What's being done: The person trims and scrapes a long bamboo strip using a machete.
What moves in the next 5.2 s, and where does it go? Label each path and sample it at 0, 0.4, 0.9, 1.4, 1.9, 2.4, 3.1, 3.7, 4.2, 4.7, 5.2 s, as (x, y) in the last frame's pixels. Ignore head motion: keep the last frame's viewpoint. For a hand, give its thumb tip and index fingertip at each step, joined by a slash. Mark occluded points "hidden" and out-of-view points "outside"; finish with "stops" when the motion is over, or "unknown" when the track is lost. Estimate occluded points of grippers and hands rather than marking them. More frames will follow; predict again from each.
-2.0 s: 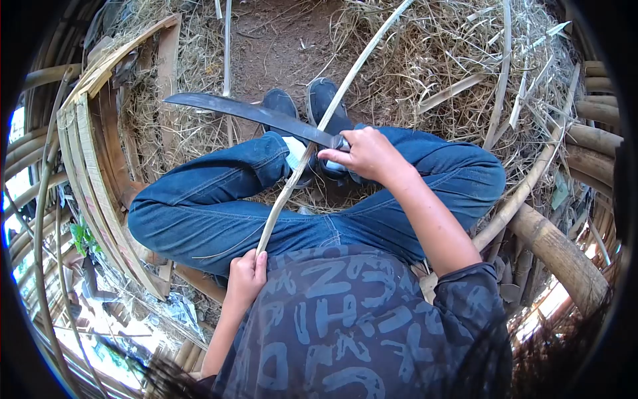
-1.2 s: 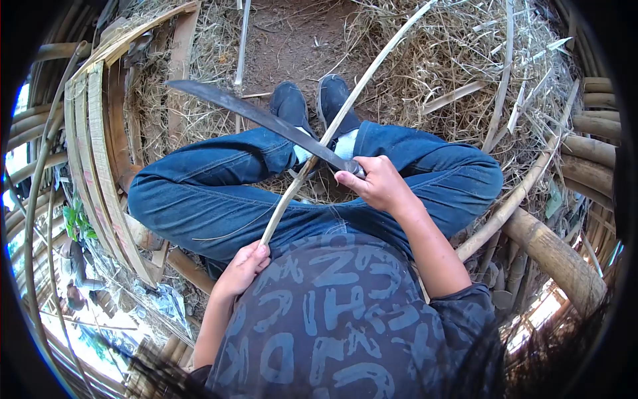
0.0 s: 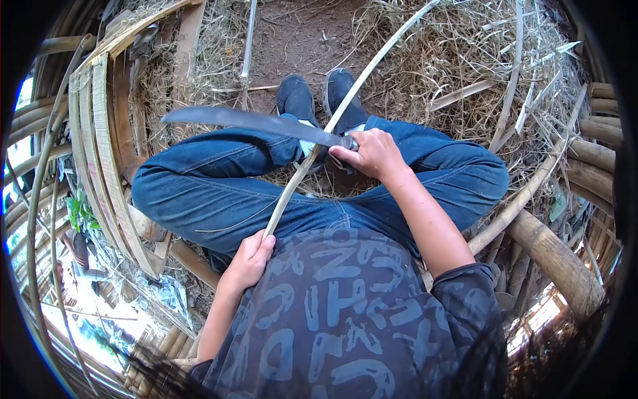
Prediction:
dark-bladed machete: (267, 123) (280, 112) (308, 88) (311, 82) (317, 85) (310, 92) (324, 59) (341, 56) (343, 52) (352, 51) (283, 100)
right hand: (330, 152)/(358, 149) (340, 142)/(370, 141) (358, 127)/(382, 134) (357, 119)/(384, 127) (365, 122)/(392, 125) (361, 121)/(388, 124) (372, 104)/(399, 114) (384, 103)/(405, 111) (386, 95)/(411, 106) (395, 91)/(415, 100) (344, 128)/(373, 129)

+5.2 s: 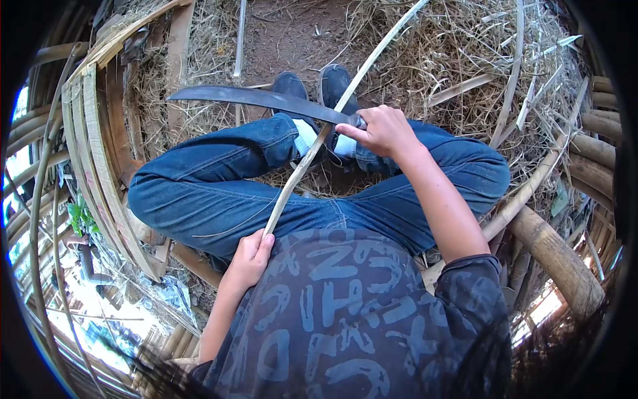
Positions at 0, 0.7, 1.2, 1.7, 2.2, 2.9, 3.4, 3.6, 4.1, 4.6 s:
dark-bladed machete: (274, 101) (303, 64) (246, 133) (240, 156) (253, 151) (295, 121) (298, 114) (281, 126) (294, 121) (293, 113)
long thin bamboo strip: (335, 113) (333, 115) (327, 122) (325, 125) (322, 130) (326, 130) stops
left hand: (271, 234)/(270, 248) (269, 236)/(270, 249) (259, 248)/(258, 262) (257, 253)/(255, 265) (259, 247)/(257, 253) stops
right hand: (338, 128)/(368, 128) (350, 124)/(367, 135) (317, 176)/(355, 173) (302, 189)/(341, 182) (305, 175)/(346, 171) (354, 148)/(394, 143) (355, 144)/(395, 141) (334, 156)/(376, 152) (351, 146)/(392, 142) (350, 140)/(391, 141)

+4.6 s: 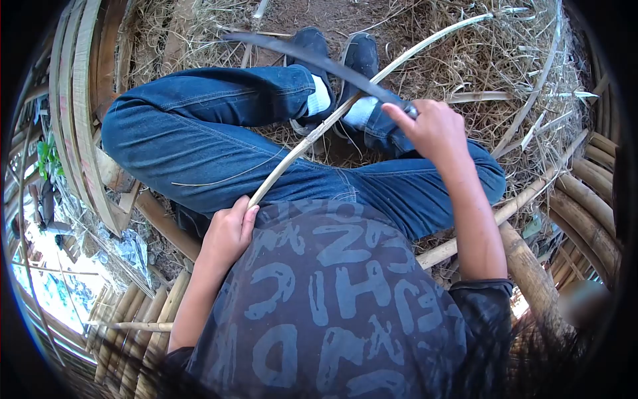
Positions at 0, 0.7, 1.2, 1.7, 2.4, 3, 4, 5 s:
dark-bladed machete: (327, 65) (325, 68) (387, 55) (359, 51) (327, 66) (292, 65) (323, 60) (328, 61)
left hand: (255, 207)/(248, 213) (256, 206)/(249, 211) (255, 207)/(248, 210) (255, 209)/(249, 214) (255, 206)/(245, 218) (259, 197)/(249, 212) (262, 192)/(252, 204) (264, 194)/(251, 206)
right hand: (386, 109)/(419, 123) (388, 107)/(421, 115) (437, 103)/(464, 117) (409, 94)/(435, 105) (349, 124)/(364, 145) (340, 121)/(365, 133) (370, 106)/(395, 124) (362, 99)/(393, 119)

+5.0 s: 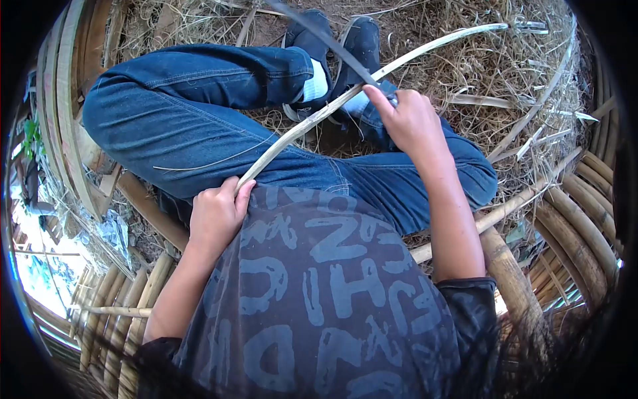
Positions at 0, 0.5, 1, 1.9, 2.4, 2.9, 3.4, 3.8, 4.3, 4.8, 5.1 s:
dark-bladed machete: (334, 46) (321, 53) (372, 49) (392, 42) (397, 42) (394, 35) (399, 30) (405, 38) (342, 50) (392, 43) (326, 58)
long thin bamboo strip: (360, 86) (363, 88) (373, 88) (386, 82) (383, 80) (381, 78) (379, 78) (374, 87) (367, 87) (365, 87) (364, 92)
left hand: (252, 184)/(237, 195) (252, 184)/(238, 193) (251, 182)/(236, 194) (253, 183)/(236, 195) (253, 183)/(238, 196) (251, 185)/(237, 197) (251, 182)/(238, 193) (252, 184)/(238, 195) (251, 184)/(238, 194) (250, 186)/(235, 199) (237, 206)/(224, 217)
right hand: (366, 91)/(395, 115) (373, 100)/(405, 120) (405, 93)/(428, 117) (428, 92)/(448, 114) (434, 95)/(452, 118) (431, 91)/(444, 114) (433, 91)/(453, 110) (436, 87)/(454, 108) (394, 101)/(416, 111) (399, 85)/(408, 107) (357, 131)/(375, 143)

